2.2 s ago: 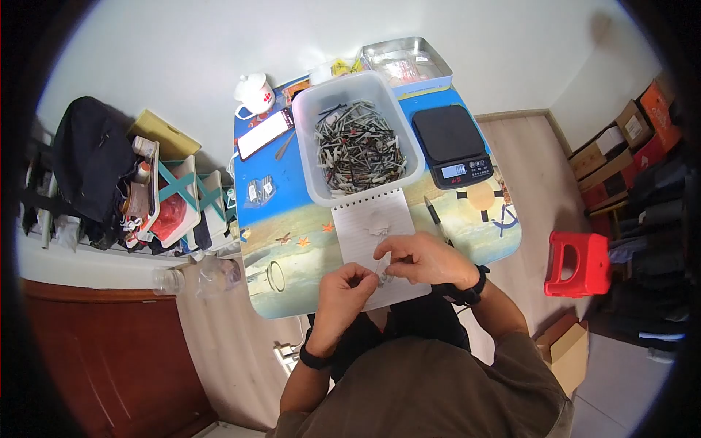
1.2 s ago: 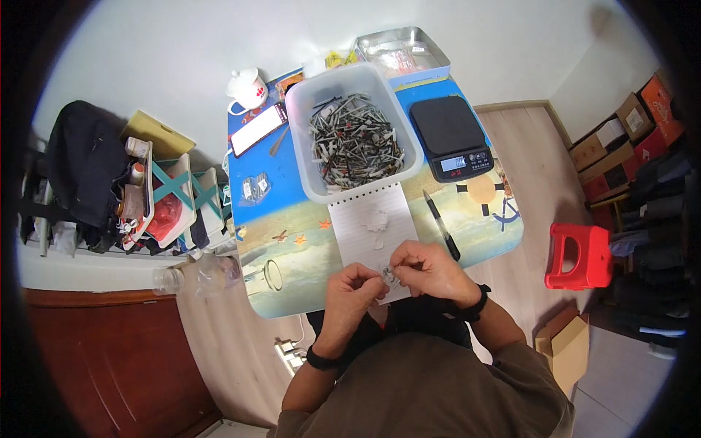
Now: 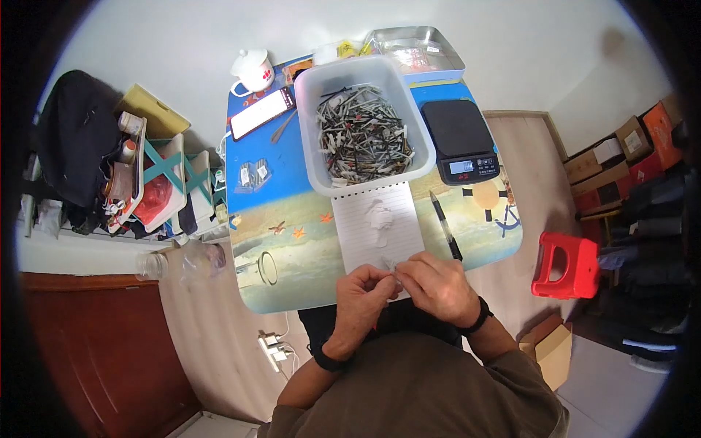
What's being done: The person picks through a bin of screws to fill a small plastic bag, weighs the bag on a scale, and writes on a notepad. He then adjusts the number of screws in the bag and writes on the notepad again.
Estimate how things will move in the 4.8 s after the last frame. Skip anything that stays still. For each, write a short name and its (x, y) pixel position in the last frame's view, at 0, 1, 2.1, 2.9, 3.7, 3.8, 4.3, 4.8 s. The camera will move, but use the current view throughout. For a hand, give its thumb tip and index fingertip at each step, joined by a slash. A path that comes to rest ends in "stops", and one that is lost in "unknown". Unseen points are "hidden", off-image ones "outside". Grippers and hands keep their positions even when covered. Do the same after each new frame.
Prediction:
silver screw: hidden hidden hidden (394, 195) (391, 271) hidden hidden hidden
right hand: (405, 277)/(402, 269) (396, 138)/(389, 134) (384, 138)/(379, 137) (396, 203)/(395, 193) (394, 274)/(388, 266) (398, 270)/(391, 262) (396, 272)/(392, 262) (406, 261)/(407, 257)

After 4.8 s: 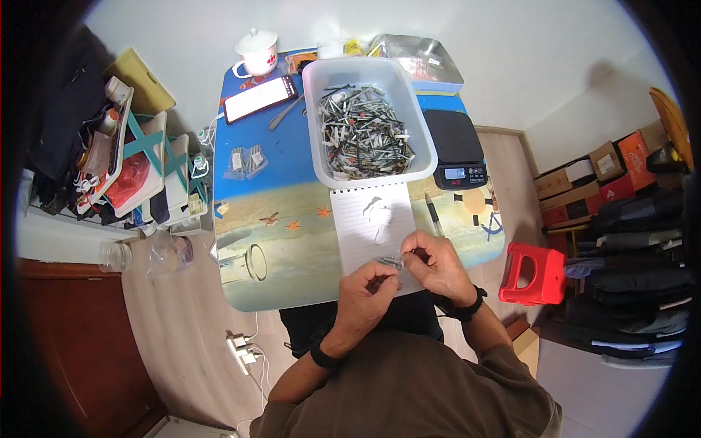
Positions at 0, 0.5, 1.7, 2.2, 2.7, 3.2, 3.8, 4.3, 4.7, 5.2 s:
small clear plastic bag of screws: (390, 265) (407, 282) (440, 309) (438, 296) (435, 294) (478, 204) (462, 127) (456, 136) stops
left hand: (394, 278)/(396, 276) (405, 298)/(409, 269) (432, 302)/(438, 300) (439, 306)/(437, 289) (430, 301)/(433, 287) (414, 343)/(422, 316) (328, 340)/(336, 321) (321, 331)/(329, 313) (320, 328)/(326, 313) (360, 361)/(360, 333)
right hand: (407, 258)/(408, 254) (424, 276)/(425, 277) (451, 300)/(450, 303) (452, 285)/(447, 286) (446, 295)/(445, 292) (488, 199)/(489, 202) (471, 126)/(472, 127) (468, 139)/(473, 150) (478, 210)/(478, 211) (449, 242)/(453, 231)

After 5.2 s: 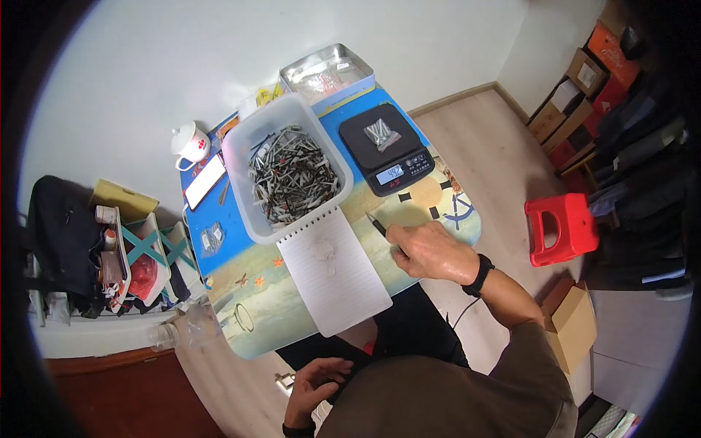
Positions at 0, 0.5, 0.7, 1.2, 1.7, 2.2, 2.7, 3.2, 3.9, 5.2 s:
black pen: (388, 237) (409, 266) (396, 271) (382, 261) (359, 272) (357, 289) (357, 291) (364, 292) stops
small white paper label: (330, 269) (330, 269) (330, 269) (330, 269) (327, 283) (333, 290) stops
left hand: (338, 386)/(339, 359) (343, 323)/(328, 291) (349, 306)/(329, 274) (349, 307)/(330, 277) (334, 313)/(327, 292) (355, 333)/(339, 303) (356, 327)/(331, 295) stops
right hand: (398, 251)/(398, 238) (422, 287)/(403, 280) (404, 291)/(388, 283) (391, 261)/(373, 255) (343, 280)/(334, 272) (344, 301)/(332, 282) (344, 301)/(330, 281) (336, 296)/(335, 287) stops

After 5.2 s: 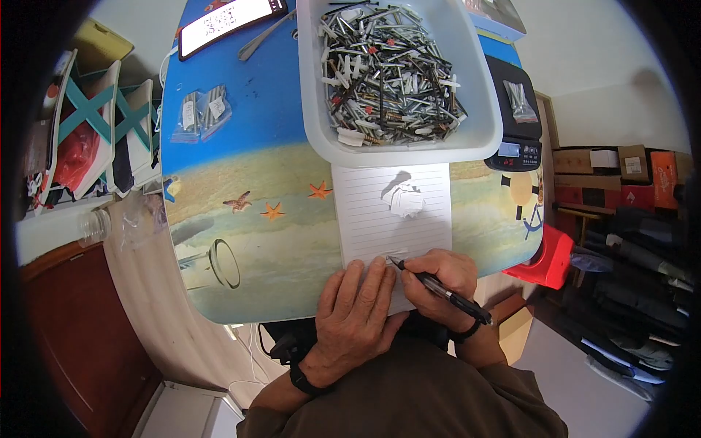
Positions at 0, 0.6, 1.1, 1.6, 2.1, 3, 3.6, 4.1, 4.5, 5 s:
black pen: (440, 290) (448, 291) (443, 291) (445, 289) (455, 290) (447, 291) (461, 292) (460, 286) stops
right hand: (402, 272)/(411, 267) (408, 271)/(417, 268) (404, 272)/(412, 266) (406, 271)/(415, 268) (413, 273)/(422, 272) (409, 270)/(418, 267) (419, 278)/(426, 271) (418, 280)/(427, 267) (416, 277)/(430, 268) (413, 274)/(426, 264)

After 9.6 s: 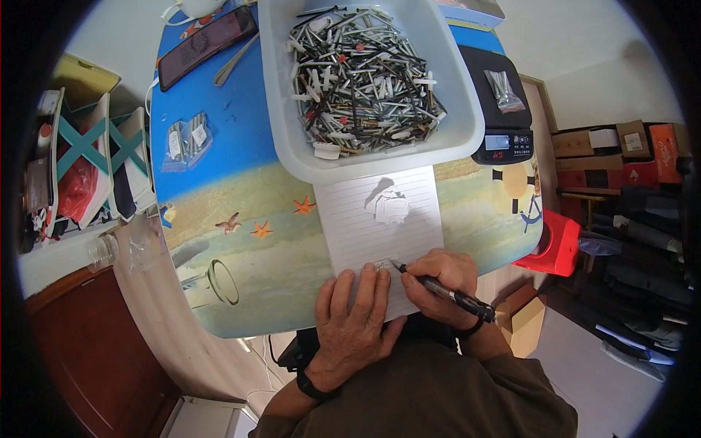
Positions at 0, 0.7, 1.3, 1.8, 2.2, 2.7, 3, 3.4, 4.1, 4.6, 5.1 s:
black pen: (442, 290) (446, 289) (446, 289) (445, 315) (478, 237) (473, 218) stops
small white paper label: (384, 264) (384, 264) (385, 264) (391, 266) (392, 265) (387, 257) (385, 253) (380, 262) (397, 296) (490, 321) (480, 319)
left hand: (400, 316)/(383, 276) (401, 315)/(384, 274) (402, 316)/(383, 274) (403, 323)/(387, 280) (380, 291)/(387, 265) (379, 277)/(384, 255) (381, 274)/(383, 254) (380, 271)/(378, 263) (393, 298)/(388, 300) (485, 325)/(494, 316) (535, 197)/(528, 182)
right hand: (401, 278)/(413, 269) (404, 272)/(417, 267) (406, 274)/(415, 266) (436, 301)/(432, 291) (492, 237)/(489, 208) (489, 232)/(481, 194) (496, 239)/(492, 200) (503, 252)/(506, 220) (465, 316)/(470, 293) (490, 328)/(492, 322) (488, 316)/(488, 313)

